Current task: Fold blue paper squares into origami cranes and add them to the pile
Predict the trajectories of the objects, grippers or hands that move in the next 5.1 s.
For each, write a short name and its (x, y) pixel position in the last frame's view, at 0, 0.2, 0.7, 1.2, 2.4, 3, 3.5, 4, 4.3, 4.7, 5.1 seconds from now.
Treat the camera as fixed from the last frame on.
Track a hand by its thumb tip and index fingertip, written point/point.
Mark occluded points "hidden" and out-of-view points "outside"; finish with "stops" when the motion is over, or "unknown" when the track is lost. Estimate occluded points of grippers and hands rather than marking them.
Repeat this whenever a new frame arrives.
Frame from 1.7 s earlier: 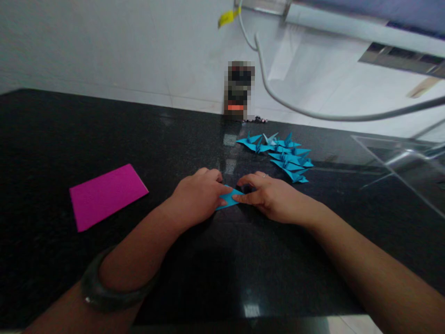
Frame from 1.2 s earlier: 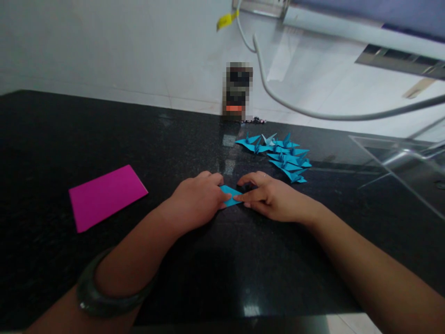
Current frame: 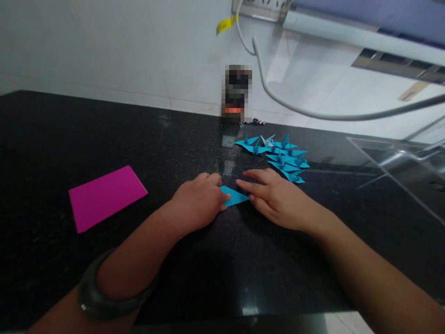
blue origami paper: (230, 197) (228, 197) (232, 194) (243, 189) (234, 198) (234, 200) (233, 200) (231, 201) stops
left hand: (224, 205)/(221, 204) (223, 204)/(220, 203) (229, 195)/(229, 189) (229, 184)/(226, 187) (227, 207)/(226, 200) (226, 205)/(221, 203) (222, 202)/(221, 202) (222, 202)/(219, 201) (222, 201)/(218, 201) (221, 200)/(218, 201) (223, 197)/(218, 201)
right hand: (252, 196)/(236, 182) (243, 196)/(234, 189) (244, 190)/(248, 193) (249, 178)/(244, 183) (237, 199)/(244, 189) (238, 197)/(240, 187) (242, 194)/(243, 195) (240, 193)/(239, 194) (238, 199)/(235, 200) (235, 207)/(235, 211) (236, 207)/(236, 211)

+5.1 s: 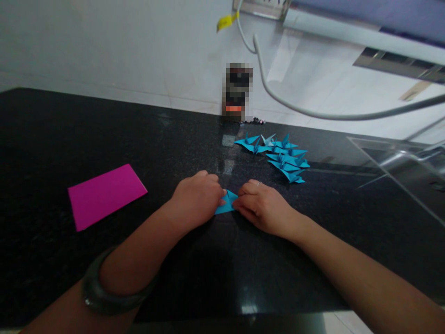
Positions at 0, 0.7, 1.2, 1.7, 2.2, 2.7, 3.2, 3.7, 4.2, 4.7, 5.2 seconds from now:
left hand: (223, 197)/(218, 200) (223, 196)/(218, 199) (223, 199)/(218, 200) (223, 199)/(217, 201) (222, 200)/(219, 199) (223, 198)/(226, 193) (226, 198)/(223, 199) (226, 197)/(222, 199) (226, 199)/(224, 199) (230, 200)/(227, 186) (230, 201)/(225, 189)
right hand: (237, 207)/(236, 211) (237, 211)/(238, 214) (239, 217)/(239, 219) (240, 219)/(231, 217) (242, 216)/(234, 219) (243, 217)/(235, 220) (254, 208)/(234, 212) (237, 201)/(239, 203) (237, 205)/(238, 206) (239, 200)/(239, 202) (239, 199)/(243, 199)

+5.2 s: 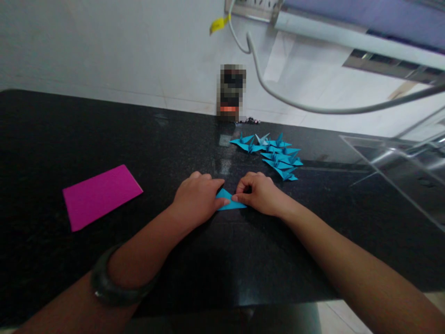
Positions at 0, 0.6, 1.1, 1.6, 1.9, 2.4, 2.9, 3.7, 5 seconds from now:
blue origami paper: (227, 200) (228, 201) (228, 201) (228, 202) (228, 201) (227, 200) (229, 202) (229, 206) (236, 185)
left hand: (225, 199)/(221, 188) (225, 199)/(222, 185) (225, 200)/(220, 188) (225, 201)/(221, 188) (224, 199)/(220, 188) (224, 200)/(222, 184) (227, 200)/(229, 189) (228, 206)/(224, 197) (229, 176)/(230, 186)
right hand: (234, 197)/(238, 197) (249, 215)/(250, 201) (245, 199)/(224, 194) (250, 202)/(228, 196) (257, 217)/(239, 209) (246, 223)/(230, 210) (247, 213)/(241, 213) (239, 212)/(240, 207) (243, 192)/(240, 186)

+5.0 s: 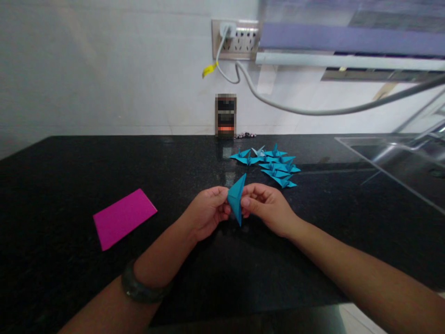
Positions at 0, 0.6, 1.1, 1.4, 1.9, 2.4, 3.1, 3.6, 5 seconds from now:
blue origami paper: (236, 198) (235, 199) (236, 199) (236, 199) (238, 196) (242, 194) (248, 207) (246, 202) (246, 202)
left hand: (230, 190)/(231, 199) (231, 191)/(234, 199) (230, 192)/(234, 200) (230, 191)/(235, 199) (230, 191)/(234, 196) (235, 190)/(235, 193) (243, 194)/(244, 209) (240, 192)/(239, 199) (252, 216)/(247, 223)
right hand: (241, 203)/(239, 198) (239, 203)/(237, 200) (237, 206)/(237, 200) (237, 209)/(239, 199) (239, 204)/(239, 198) (245, 198)/(241, 195) (250, 200)/(246, 204) (247, 194)/(247, 199) (244, 194)/(249, 199)

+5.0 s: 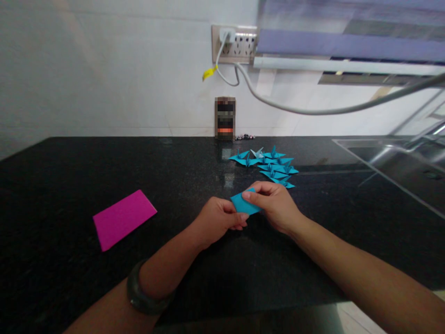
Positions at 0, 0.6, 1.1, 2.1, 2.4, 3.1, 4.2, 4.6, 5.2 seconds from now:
blue origami paper: (245, 202) (232, 185) (235, 184) (239, 187) (236, 188) (246, 199) (235, 200) (234, 195) (236, 196)
left hand: (251, 217)/(246, 223) (239, 194)/(233, 208) (241, 194)/(231, 214) (237, 194)/(230, 207) (235, 194)/(227, 206) (248, 212)/(244, 222) (236, 191)/(235, 198) (234, 192)/(231, 192) (236, 191)/(233, 192)
right hand: (243, 195)/(248, 199) (238, 202)/(244, 199) (236, 203)/(241, 208) (237, 201)/(246, 205) (252, 182)/(253, 183) (245, 190)/(247, 196) (238, 197)/(246, 203) (241, 194)/(249, 191) (243, 193)/(245, 191)

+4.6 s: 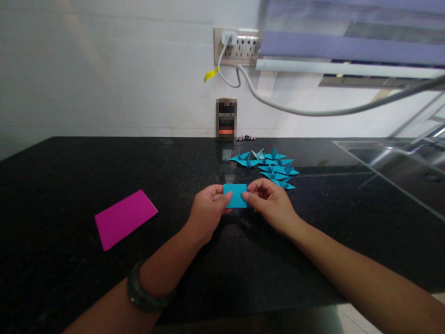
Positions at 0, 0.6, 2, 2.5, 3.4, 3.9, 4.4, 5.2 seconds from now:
blue origami paper: (235, 196) (237, 197) (241, 201) (241, 211) (241, 214) stops
left hand: (235, 192)/(232, 193) (237, 192)/(234, 193) (236, 192)/(237, 197) (230, 204)/(228, 211) (243, 237)/(231, 219) (239, 235)/(230, 216) stops
right hand: (242, 194)/(250, 192) (244, 194)/(246, 192) (246, 196)/(239, 191) (241, 202)/(236, 201) (246, 207)/(239, 205) (244, 210)/(237, 209) (245, 213)/(241, 213) (244, 218)/(238, 215)

